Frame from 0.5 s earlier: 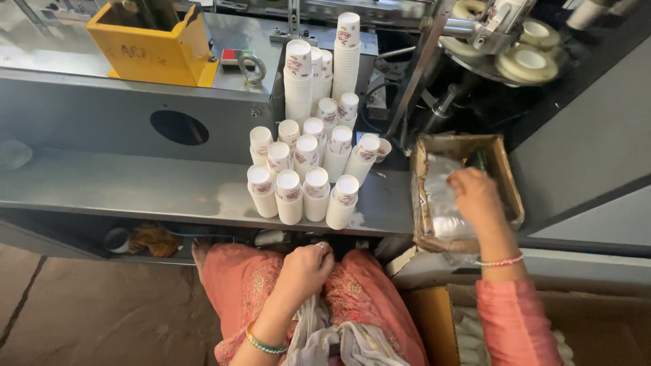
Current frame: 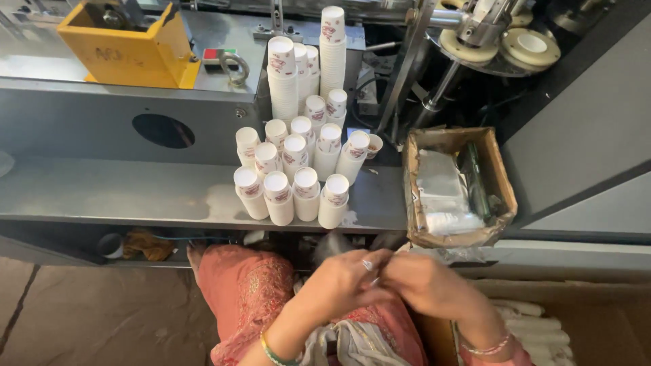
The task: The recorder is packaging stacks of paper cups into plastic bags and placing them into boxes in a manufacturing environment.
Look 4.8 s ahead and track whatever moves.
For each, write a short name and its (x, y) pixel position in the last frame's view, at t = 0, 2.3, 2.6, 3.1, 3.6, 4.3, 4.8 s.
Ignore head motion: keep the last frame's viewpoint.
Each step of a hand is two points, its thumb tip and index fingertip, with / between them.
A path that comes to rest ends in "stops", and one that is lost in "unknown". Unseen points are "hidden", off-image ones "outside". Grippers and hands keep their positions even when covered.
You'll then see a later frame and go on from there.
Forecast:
clear plastic bag: (358, 254) (353, 281) (356, 309) (351, 318) (373, 261) (353, 299) (403, 278)
stack of white paper cups: (334, 200) (334, 200) (334, 200) (334, 200) (340, 203) (363, 306) (403, 282)
left hand: (387, 294)/(383, 264) (321, 253)/(324, 245) (323, 251)/(328, 244) (363, 271)/(354, 272) (325, 205)/(328, 209) (344, 236)/(349, 237) (359, 258)/(360, 250)
right hand: (387, 288)/(386, 276) (373, 255)/(370, 256) (359, 260)/(358, 263) (351, 241)/(354, 243) (357, 184)/(356, 177) (363, 253)/(356, 248) (421, 286)/(423, 273)

